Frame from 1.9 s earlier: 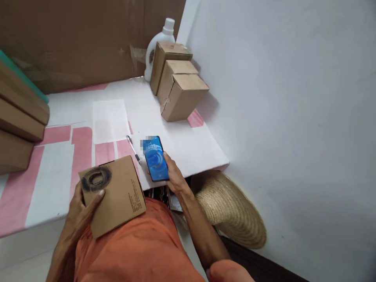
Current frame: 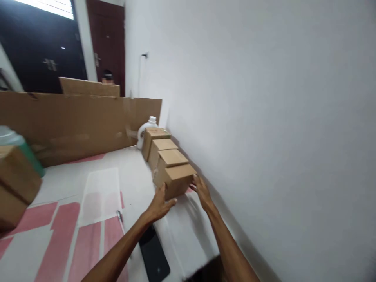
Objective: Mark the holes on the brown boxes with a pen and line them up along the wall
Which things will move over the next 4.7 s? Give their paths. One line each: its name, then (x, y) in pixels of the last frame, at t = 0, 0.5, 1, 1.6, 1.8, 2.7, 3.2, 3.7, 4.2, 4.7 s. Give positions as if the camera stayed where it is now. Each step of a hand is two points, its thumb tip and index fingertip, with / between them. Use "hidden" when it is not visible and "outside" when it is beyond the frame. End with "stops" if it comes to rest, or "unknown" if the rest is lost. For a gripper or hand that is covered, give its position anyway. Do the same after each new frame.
plain brown taped box: (11, 208) (11, 208) outside outside outside outside outside outside outside outside
left hand: (180, 202)/(169, 181) outside outside outside outside outside outside/(65, 280) outside outside outside
right hand: (197, 174)/(193, 176) (109, 211)/(114, 203) unknown

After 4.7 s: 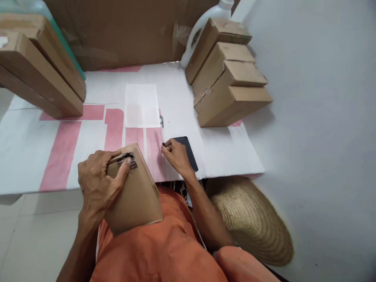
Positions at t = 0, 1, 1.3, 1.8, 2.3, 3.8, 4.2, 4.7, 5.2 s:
black smartphone: (187, 153) (187, 153) (187, 153) (187, 153) (187, 153) (180, 144) (182, 155) (153, 173) (137, 178)
clear pen with black grip: (162, 132) (176, 171) (175, 168) (172, 165) (173, 165) (154, 143) stops
plain brown taped box: (132, 190) (132, 193) (133, 193) (135, 191) (135, 191) (137, 191) (135, 194) (130, 204) (126, 210)
left hand: (127, 157)/(122, 156) (138, 171)/(130, 153) (138, 170)/(130, 153) (140, 168)/(131, 152) (139, 170)/(130, 153) (139, 167)/(129, 148) (138, 167)/(126, 148) (132, 170)/(125, 159) unknown
right hand: (162, 147)/(163, 149) (140, 166)/(137, 167) (140, 166)/(138, 168) (138, 161)/(135, 163) (140, 162)/(138, 165) (166, 151)/(175, 145) (175, 158)/(183, 153) (162, 165)/(144, 169) (144, 160)/(131, 173)

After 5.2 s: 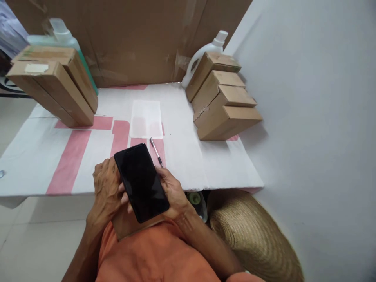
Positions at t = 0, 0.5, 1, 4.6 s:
black smartphone: (142, 183) (145, 184) (148, 184) (181, 163)
plain brown taped box: (128, 212) (123, 219) (119, 219) (242, 137)
narrow brown box with white label: (51, 94) (51, 94) (51, 94) (53, 108)
right hand: (149, 166)/(138, 176) (152, 167)/(139, 173) (156, 165)/(141, 174) (87, 132)/(88, 119)

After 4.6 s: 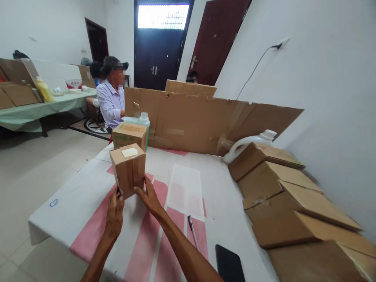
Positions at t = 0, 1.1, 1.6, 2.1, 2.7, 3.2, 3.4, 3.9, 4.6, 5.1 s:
clear pen with black grip: (193, 233) (193, 233) (193, 233) (193, 233) (193, 233) (193, 233) (193, 233) (193, 233) outside outside
narrow brown box with white label: (129, 169) outside (174, 276) (160, 268) outside outside outside outside outside outside
left hand: (121, 195)/(121, 186) outside/(171, 235) unknown
right hand: (133, 187)/(137, 173) (209, 253)/(173, 238) (205, 251)/(191, 232) (202, 270)/(177, 271) (190, 248)/(192, 218) (186, 244)/(191, 227) (182, 245)/(189, 227) outside/(229, 275) (237, 261)/(236, 261) outside

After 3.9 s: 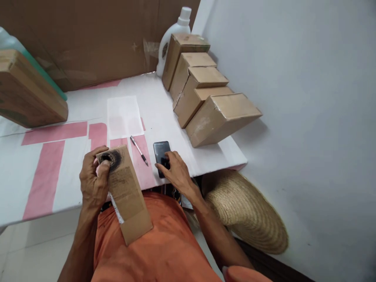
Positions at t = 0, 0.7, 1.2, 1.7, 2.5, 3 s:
clear pen with black grip: (139, 150) (175, 137) (148, 170) (153, 156) (135, 147) (138, 152)
narrow brown box with white label: (126, 194) (128, 191) (123, 195) (123, 193) (117, 193) (121, 194)
left hand: (106, 159)/(107, 149) (127, 172)/(111, 146) (121, 175)/(103, 148) (122, 174)/(104, 148) (113, 172)/(94, 149) (118, 172)/(98, 148)
right hand: (156, 162)/(160, 155) (142, 144)/(145, 144) (124, 169)/(117, 169) (129, 158)/(128, 160) (136, 158)/(143, 160) (158, 163)/(168, 157)

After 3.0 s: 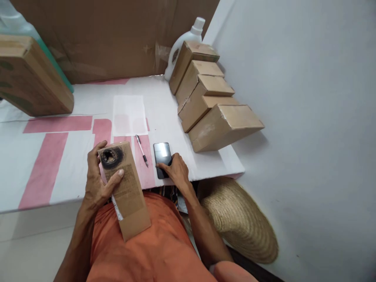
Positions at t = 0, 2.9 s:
narrow brown box with white label: (125, 190) (115, 189)
left hand: (123, 168)/(104, 143) (106, 164)/(89, 143)
right hand: (159, 163)/(169, 159) (168, 153)/(169, 159)

